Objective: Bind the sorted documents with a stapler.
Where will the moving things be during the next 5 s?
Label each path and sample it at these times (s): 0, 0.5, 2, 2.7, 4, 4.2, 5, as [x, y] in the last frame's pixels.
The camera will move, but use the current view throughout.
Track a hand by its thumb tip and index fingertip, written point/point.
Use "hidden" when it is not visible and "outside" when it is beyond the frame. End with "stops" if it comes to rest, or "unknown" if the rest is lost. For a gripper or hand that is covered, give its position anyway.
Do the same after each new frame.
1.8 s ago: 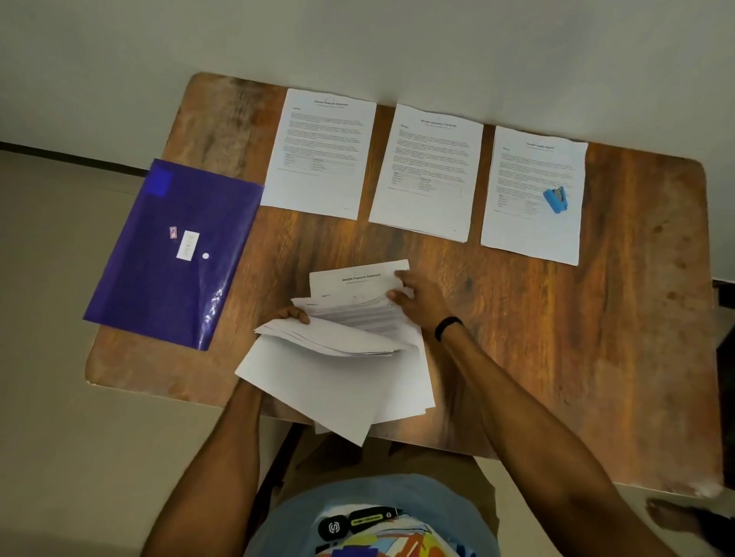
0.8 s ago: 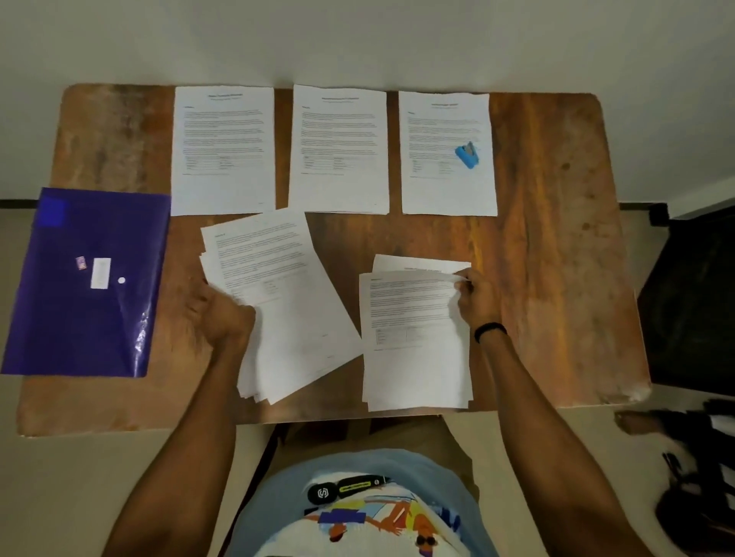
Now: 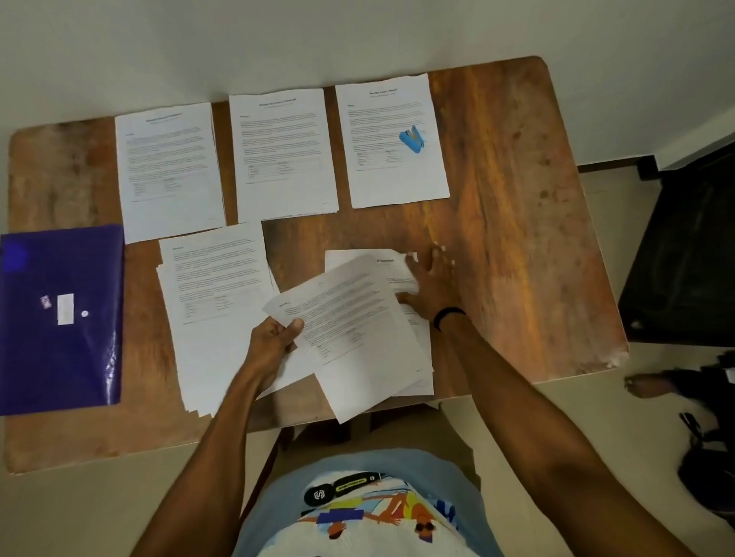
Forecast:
loose stack of printed pages: [220, 316] [220, 316] [220, 316] [234, 316] [158, 338] [160, 343] [181, 337]
printed pages with title sheet on top: [385, 316] [466, 288] [406, 315] [425, 306] stops
printed sheet: hidden hidden hidden hidden [270, 331] [272, 330] [335, 309]
left hand: [303, 321]/[301, 312] [321, 299]/[316, 293] [364, 276]/[368, 285] [263, 327]/[226, 309] [192, 321]/[195, 330] [201, 318]/[201, 329] [288, 292]/[290, 294]
right hand: [394, 293]/[412, 250] [493, 268]/[508, 253] [427, 286]/[438, 267] [292, 297]/[298, 300] [305, 309]/[307, 311] [306, 308]/[309, 310] [381, 297]/[380, 293]

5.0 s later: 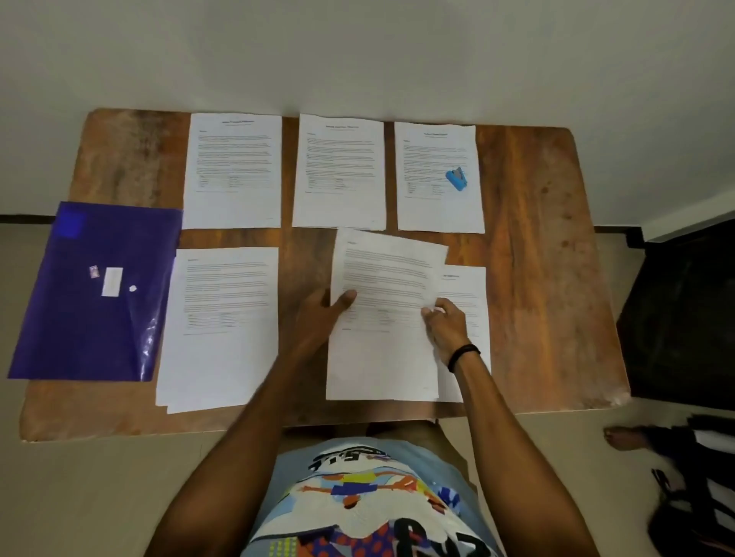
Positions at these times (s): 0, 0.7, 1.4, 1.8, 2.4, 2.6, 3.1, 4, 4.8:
printed pages with title sheet on top: [462, 331] [437, 330] [456, 336] [457, 324] [422, 296] [431, 318] [383, 321] [382, 319] [421, 310]
printed sheet: [385, 316] [344, 325] [348, 329] [367, 332] [374, 346] [366, 321] hidden hidden hidden
left hand: [354, 293]/[350, 296] [316, 308]/[307, 307] [322, 310]/[308, 309] [348, 304]/[341, 302] [353, 314]/[349, 308] [350, 298]/[347, 301] [354, 287]/[357, 301] [350, 290]/[350, 301] [369, 291]/[370, 291]
right hand: [424, 312]/[422, 308] [438, 304]/[477, 263] [487, 306]/[476, 288] [475, 295]/[451, 284] [451, 286]/[441, 271] [446, 299]/[419, 287] [416, 286]/[420, 266] [434, 258]/[431, 259] [450, 296]/[451, 287]

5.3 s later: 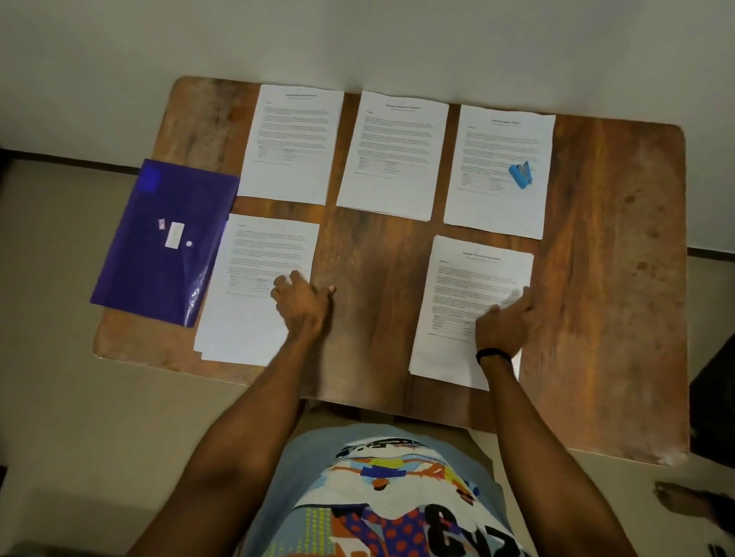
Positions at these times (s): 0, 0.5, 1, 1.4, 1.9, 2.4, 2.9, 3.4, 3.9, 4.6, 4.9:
loose stack of printed pages: [258, 288] [278, 295] [268, 297] [266, 299] [265, 298] [259, 298] [271, 295] stops
printed pages with title sheet on top: [473, 310] [478, 314] [478, 314] [478, 314] [478, 314] [478, 314] [478, 314] [478, 314] [468, 313] [447, 328] [447, 331]
printed sheet: hidden hidden hidden hidden hidden [301, 302] [388, 291] [410, 300] [389, 293] [393, 297] [393, 299]
left hand: [331, 284]/[299, 277] [307, 292]/[306, 301] [279, 277]/[283, 290] [280, 288]/[284, 287] [277, 287]/[273, 281] [270, 288]/[270, 287] [323, 288]/[300, 293] [371, 285]/[368, 285] [352, 283]/[346, 283] [354, 286]/[347, 289] [354, 289]/[347, 292]
right hand: [493, 309]/[527, 293] [348, 292]/[349, 301] [294, 291]/[316, 279] [292, 300]/[297, 293] [279, 307]/[281, 304] [312, 289]/[320, 288] [428, 287]/[430, 284] [454, 288]/[456, 288] [482, 293]/[534, 244] [478, 281]/[522, 262] [490, 310]/[492, 307]

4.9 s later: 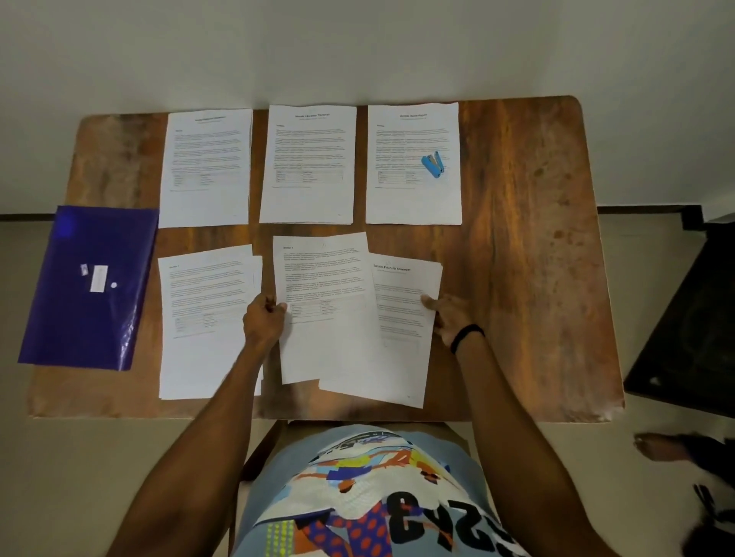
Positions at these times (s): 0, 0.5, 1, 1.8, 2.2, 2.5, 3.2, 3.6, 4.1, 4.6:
loose stack of printed pages: [209, 323] [209, 323] [209, 323] [209, 323] [209, 323] [210, 325] [197, 331] [187, 332] [192, 331] [201, 328]
printed pages with title sheet on top: [387, 328] [414, 306] [405, 295] [375, 311] [386, 310] stops
printed sheet: hidden hidden hidden hidden hidden hidden hidden [234, 325] [269, 302] [271, 305]
left hand: [284, 303]/[278, 307] [283, 302]/[278, 305] [300, 305]/[295, 307] [327, 309]/[329, 310] [287, 308]/[286, 306] [220, 329]/[197, 312] [214, 302]/[205, 301] [167, 316]/[177, 327] [201, 303]/[185, 304] [237, 289]/[242, 287]
right hand: [418, 301]/[422, 298] [457, 286]/[453, 283] [422, 280]/[423, 276] [371, 316]/[387, 286] [365, 316]/[379, 294] [258, 308]/[264, 312] [209, 314]/[220, 312] [253, 314]/[253, 319] [310, 294]/[299, 293] [336, 295]/[355, 290]

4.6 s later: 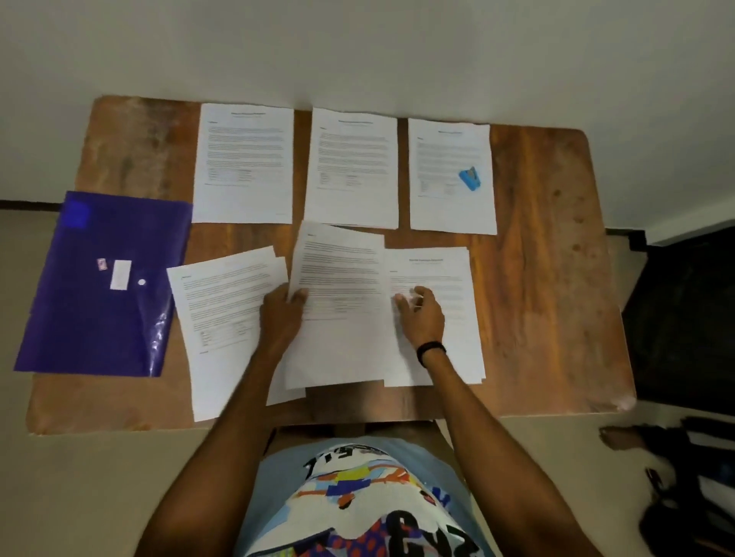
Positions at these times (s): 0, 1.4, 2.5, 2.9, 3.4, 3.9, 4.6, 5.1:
loose stack of printed pages: [231, 332] [231, 332] [231, 332] [231, 332] [255, 333] [248, 328] [240, 326] [259, 328]
printed pages with title sheet on top: [432, 316] [419, 324] [432, 316] stops
printed sheet: [336, 306] [375, 332] hidden hidden hidden hidden hidden hidden
printed sheet: hidden hidden hidden hidden hidden [288, 316] [324, 328] [319, 324]
left hand: [305, 289]/[304, 287] [375, 298]/[380, 309] [410, 309]/[408, 299] [313, 318]/[263, 313] [281, 332]/[277, 341] [268, 321]/[254, 314] [272, 342]/[246, 315] [283, 349]/[262, 323]
right hand: [397, 298]/[409, 294] [374, 351]/[387, 328] [456, 331]/[481, 313] [374, 320]/[370, 327] [305, 322]/[303, 328] [273, 314]/[285, 314] [361, 298]/[365, 297] [324, 305]/[343, 284]

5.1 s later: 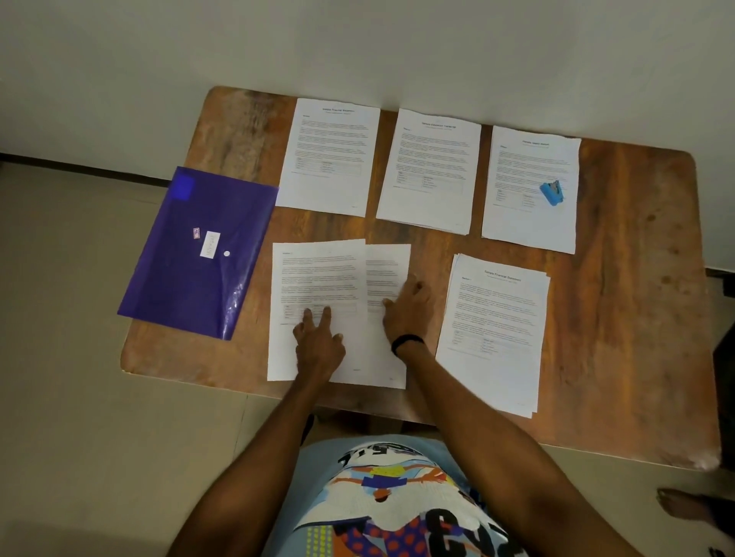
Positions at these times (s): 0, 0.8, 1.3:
left hand: [342, 334]/[325, 307] [327, 355]/[318, 316] [325, 342]/[313, 309]
right hand: [386, 298]/[407, 281] [357, 312]/[387, 301] [340, 315]/[362, 300]

